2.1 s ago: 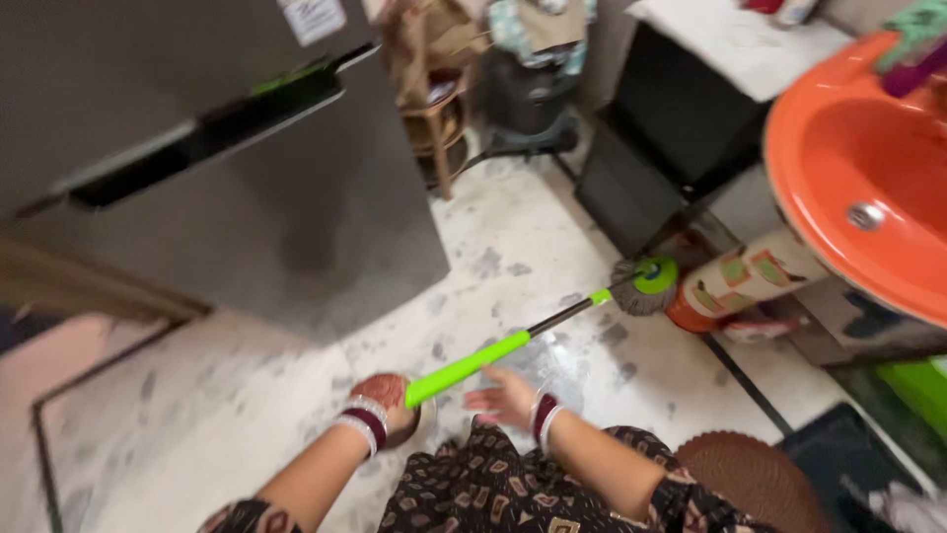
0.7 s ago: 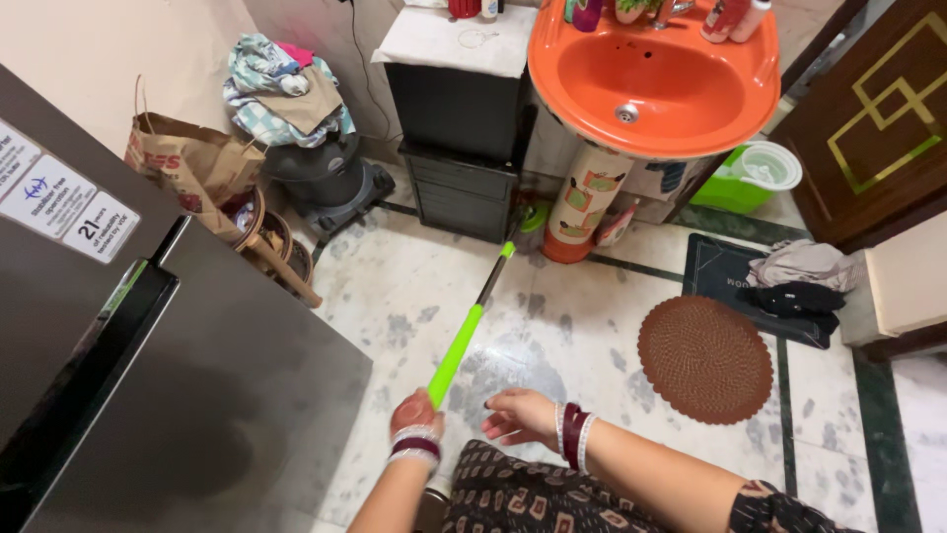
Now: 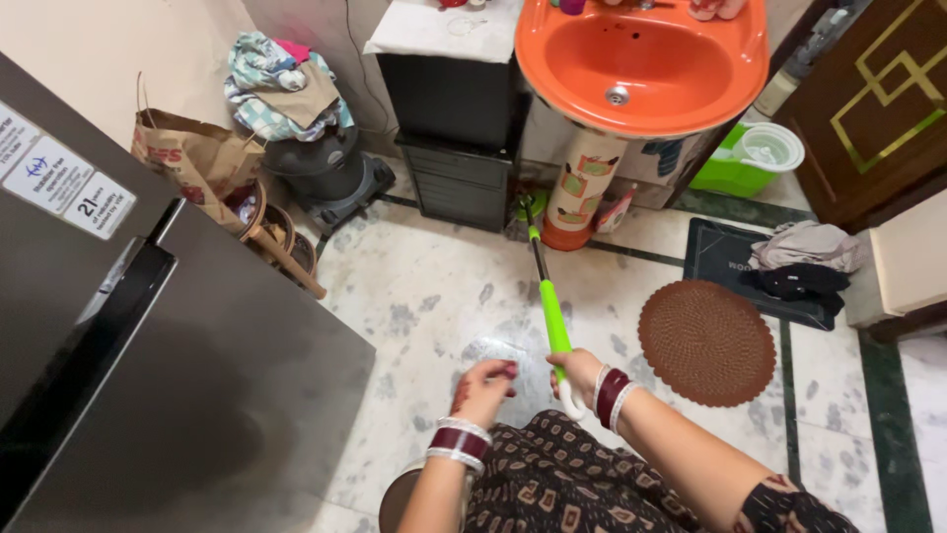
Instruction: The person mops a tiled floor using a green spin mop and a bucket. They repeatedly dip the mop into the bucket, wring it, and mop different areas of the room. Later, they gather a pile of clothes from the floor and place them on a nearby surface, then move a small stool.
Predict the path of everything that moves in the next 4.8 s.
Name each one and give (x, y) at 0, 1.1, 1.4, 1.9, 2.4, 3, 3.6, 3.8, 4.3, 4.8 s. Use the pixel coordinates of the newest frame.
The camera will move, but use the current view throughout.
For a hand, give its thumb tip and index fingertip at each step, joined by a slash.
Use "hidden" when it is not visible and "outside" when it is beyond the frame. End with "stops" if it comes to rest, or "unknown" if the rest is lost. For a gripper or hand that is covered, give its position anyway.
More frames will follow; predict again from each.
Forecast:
green spin mop: (546, 286) (769, 390) (775, 399) (793, 458) (735, 450) (679, 437) (635, 382) (622, 409) (643, 420) (537, 356)
left hand: (505, 376)/(512, 367) (672, 414)/(678, 406) (699, 426)/(706, 419) (679, 458)/(687, 451) (624, 483)/(632, 475) (600, 495)/(610, 488) (564, 500)/(573, 490) (550, 501)/(558, 490) (539, 479)/(541, 474) outside/(505, 520)
right hand: (547, 356)/(550, 364) (900, 473)/(866, 475) (903, 490)/(868, 486) outside outside outside (683, 473)/(682, 463) outside/(668, 484) outside/(743, 476) (597, 457)/(583, 412)

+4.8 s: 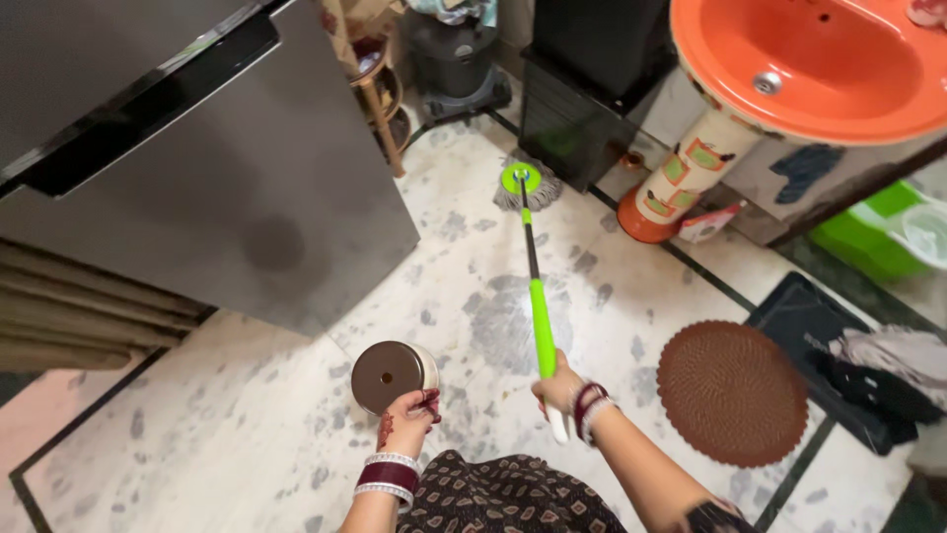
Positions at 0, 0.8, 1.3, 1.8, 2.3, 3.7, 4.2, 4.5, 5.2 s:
green spin mop: (536, 284) (499, 408) (490, 458) (645, 406) (797, 362) outside (932, 416) (910, 459) (785, 418)
left hand: (431, 412)/(437, 396) (541, 455)/(544, 436) (535, 494)/(531, 458) (671, 438)/(669, 415) (795, 403)/(797, 387) outside (924, 489)/(939, 458) outside/(927, 529) (798, 478)/(805, 463)
right hand: (539, 390)/(551, 354) outside/(566, 466) outside (751, 488)/(741, 492) (920, 466)/(890, 464) outside outside outside outside/(851, 529)

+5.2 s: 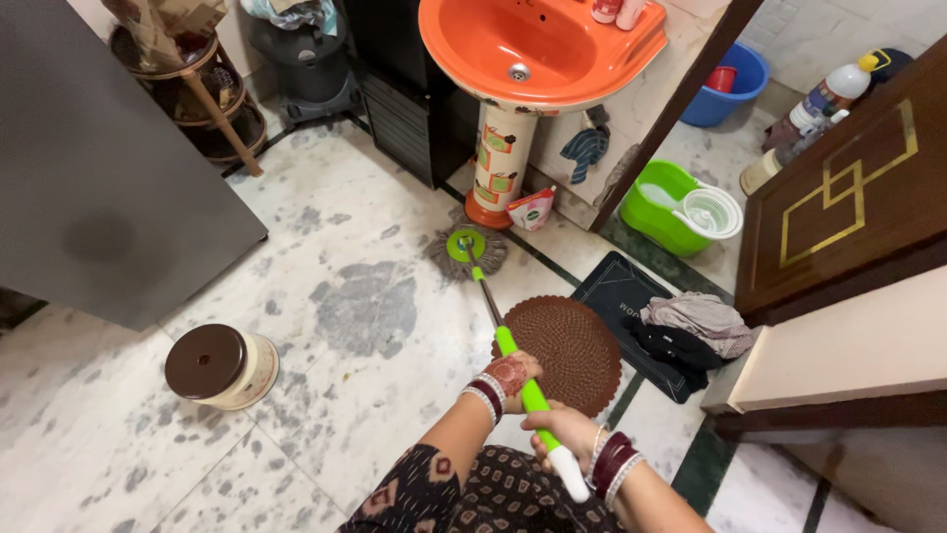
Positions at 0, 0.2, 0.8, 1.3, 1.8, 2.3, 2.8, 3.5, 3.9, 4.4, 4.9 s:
green spin mop: (503, 335) (491, 323) (496, 295) (500, 330) (460, 352) (342, 427) (335, 395) (471, 312) (437, 296) (392, 320) (423, 471)
left hand: (530, 394)/(535, 380) (507, 379)/(516, 356) (452, 392)/(453, 361) (525, 398)/(534, 377) (512, 402)/(512, 394) (412, 459)/(407, 446) (407, 409)/(402, 385) (508, 375)/(518, 357) (480, 347)/(484, 334) (455, 334)/(451, 325) (481, 439)/(470, 434)
right hand: (523, 425)/(530, 414) (498, 405)/(504, 402) (514, 367)/(517, 377) (529, 420)/(531, 421) (524, 453)/(522, 442) (431, 508)/(425, 490) (422, 427)/(433, 393) (506, 404)/(511, 397) (482, 378)/(481, 368) (494, 353)/(481, 343) (539, 446)/(521, 440)

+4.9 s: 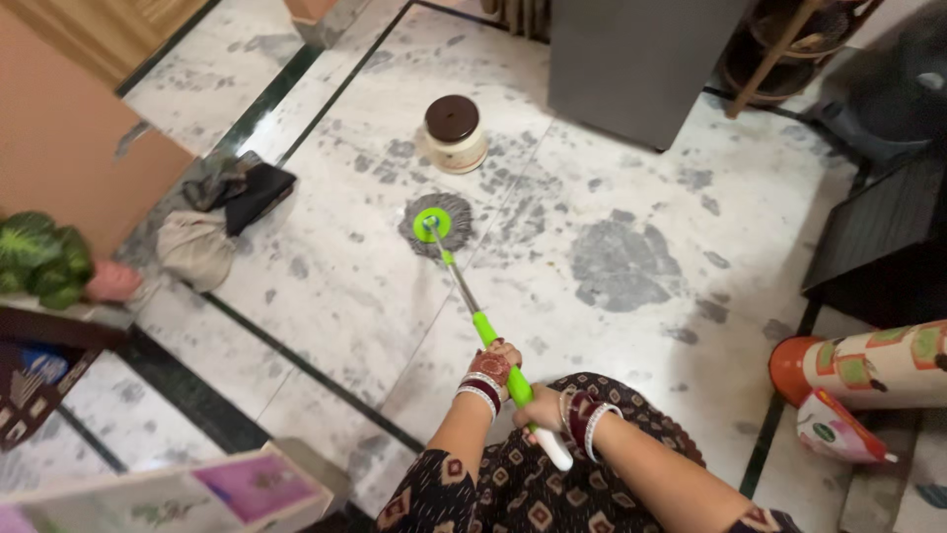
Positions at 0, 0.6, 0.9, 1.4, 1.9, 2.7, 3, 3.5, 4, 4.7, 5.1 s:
green spin mop: (481, 320) (424, 481) (451, 497) (559, 388) (729, 383) (691, 445) (568, 421) (460, 523) outside outside outside
left hand: (517, 375)/(519, 362) (497, 505)/(496, 492) (525, 512)/(527, 493) (607, 426)/(615, 412) (750, 448)/(753, 444) (682, 515)/(705, 511) (592, 487)/(602, 478) outside outside outside outside
right hand: (517, 422)/(520, 407) outside outside (648, 467)/(640, 471) (803, 516)/(785, 508) outside outside outside outside outside outside

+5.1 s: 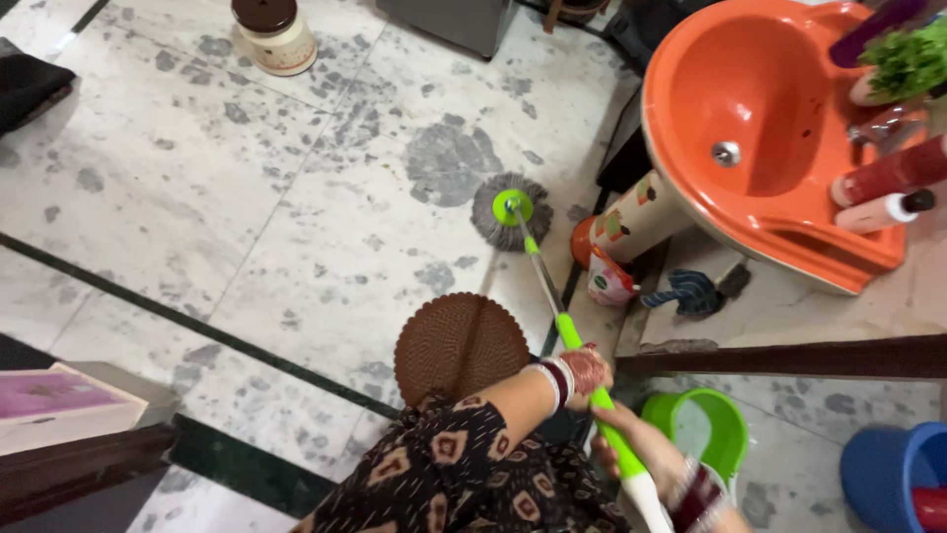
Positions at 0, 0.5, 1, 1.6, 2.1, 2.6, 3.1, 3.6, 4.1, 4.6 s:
green spin mop: (564, 321) (426, 275) (244, 344) (339, 212) (527, 214) (606, 316) (687, 399) (796, 523) (834, 458) (906, 532)
left hand: (587, 394)/(594, 387) (468, 331)/(472, 319) (310, 361)/(308, 341) (386, 256)/(390, 240) (543, 280)/(548, 277) (635, 403)/(642, 380) (734, 499)/(736, 465) outside (698, 388)/(720, 381) (713, 388)/(718, 388)
right hand: (598, 413)/(594, 410) (461, 343)/(464, 338) (338, 380)/(342, 377) (409, 268)/(409, 271) (562, 293)/(555, 293) (639, 397)/(673, 346) (760, 502)/(780, 462) outside (847, 447)/(829, 458) (936, 507)/(911, 519)

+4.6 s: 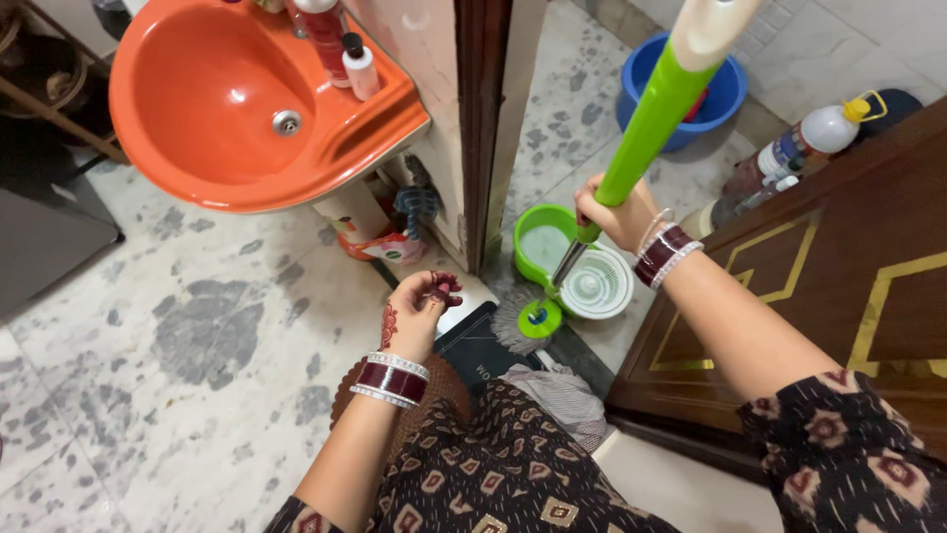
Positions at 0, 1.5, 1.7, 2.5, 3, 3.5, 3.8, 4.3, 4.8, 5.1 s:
green spin mop: (590, 225) (732, 172) (769, 132) outside outside (757, 30) outside (655, 103) (691, 85) (680, 100)
left hand: (445, 285)/(450, 278) (481, 220)/(493, 216) (510, 200)/(525, 197) (625, 185)/(618, 159) (607, 163)/(617, 142) (603, 170)/(606, 132) (576, 161)/(581, 128) (655, 83)/(664, 14) (739, 51)/(730, 46) (732, 65)/(726, 59)
right hand: (579, 195)/(585, 214) (754, 107)/(753, 133) (802, 41)/(796, 86) outside outside unknown

